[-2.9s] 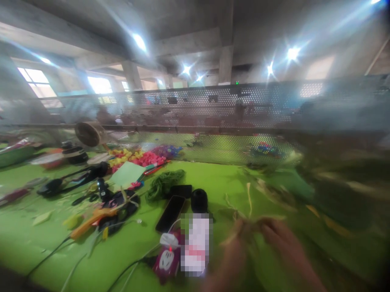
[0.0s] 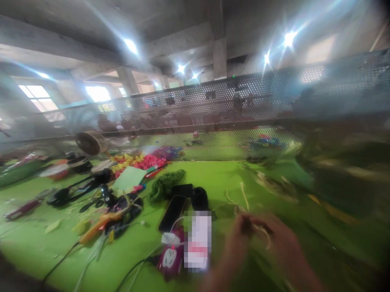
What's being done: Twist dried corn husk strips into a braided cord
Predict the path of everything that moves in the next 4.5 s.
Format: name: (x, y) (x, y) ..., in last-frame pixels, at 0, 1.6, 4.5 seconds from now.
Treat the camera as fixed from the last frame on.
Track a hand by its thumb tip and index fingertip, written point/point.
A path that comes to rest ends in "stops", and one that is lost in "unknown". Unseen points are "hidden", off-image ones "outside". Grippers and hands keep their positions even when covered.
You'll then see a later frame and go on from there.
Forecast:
left hand: (257, 227)/(256, 220) (251, 224)/(253, 217) (247, 220)/(250, 217)
right hand: (257, 228)/(251, 223) (261, 216)/(257, 219) (257, 219)/(256, 224)

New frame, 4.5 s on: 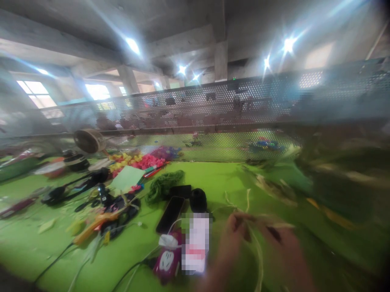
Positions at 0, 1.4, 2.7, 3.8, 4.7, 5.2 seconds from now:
left hand: (247, 222)/(249, 220) (249, 223)/(249, 214) (255, 230)/(255, 225) (257, 228)/(253, 225) (257, 235)/(252, 227) (246, 227)/(244, 218)
right hand: (256, 222)/(255, 227) (261, 226)/(257, 225) (259, 221)/(260, 227) (255, 221)/(256, 230) (257, 225)/(250, 221) unknown

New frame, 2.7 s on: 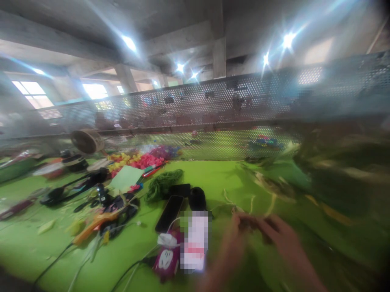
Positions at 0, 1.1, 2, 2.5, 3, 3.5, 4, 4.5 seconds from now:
left hand: (253, 227)/(253, 222) (255, 226)/(251, 222) (255, 233)/(250, 225) (245, 225)/(242, 216) (252, 237)/(252, 217) (255, 243)/(256, 221) (257, 242)/(256, 221) (243, 228)/(243, 211)
right hand: (257, 218)/(259, 225) (253, 219)/(254, 228) (255, 222)/(248, 219) unknown

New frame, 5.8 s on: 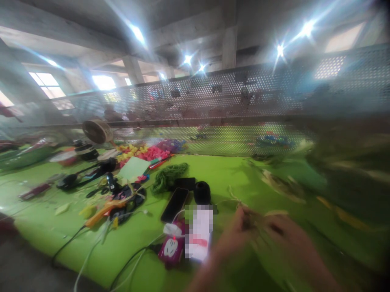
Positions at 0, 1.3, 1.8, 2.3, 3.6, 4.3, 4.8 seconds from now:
braided corn husk cord with loose strips: (249, 212) (250, 212) (251, 213) (251, 213) (260, 226) (252, 214) (250, 214)
left hand: (259, 236)/(258, 216) (253, 223)/(258, 221) (257, 225)/(256, 224) (257, 228)/(257, 224) (261, 238)/(264, 242) (253, 217)/(253, 218) (248, 215)/(248, 213)
right hand: (264, 226)/(262, 231) (260, 229)/(259, 241) (261, 229)/(262, 240) (261, 234)/(263, 244) (277, 215)/(277, 218) (279, 213)/(268, 209) (270, 219)/(267, 225)

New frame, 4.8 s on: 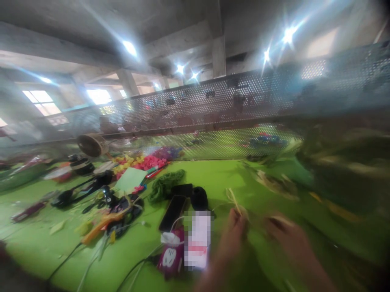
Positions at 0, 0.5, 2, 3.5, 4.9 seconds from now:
braided corn husk cord with loose strips: (245, 215) (249, 220) (247, 218) (242, 213) (252, 222)
left hand: (243, 216)/(244, 214) (253, 223)/(257, 219) unknown
right hand: (264, 219)/(262, 225) (260, 218)/(255, 219) (257, 224)/(254, 224) (254, 228)/(252, 232) (254, 221)/(257, 224)

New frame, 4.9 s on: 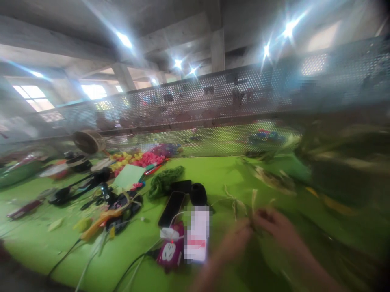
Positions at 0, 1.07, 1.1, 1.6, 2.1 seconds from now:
braided corn husk cord with loose strips: (250, 217) (244, 211) (244, 211) (240, 210) (241, 211)
right hand: (252, 216)/(255, 219) (254, 215)/(256, 223) (254, 214)/(256, 222) (253, 223)/(243, 211) unknown

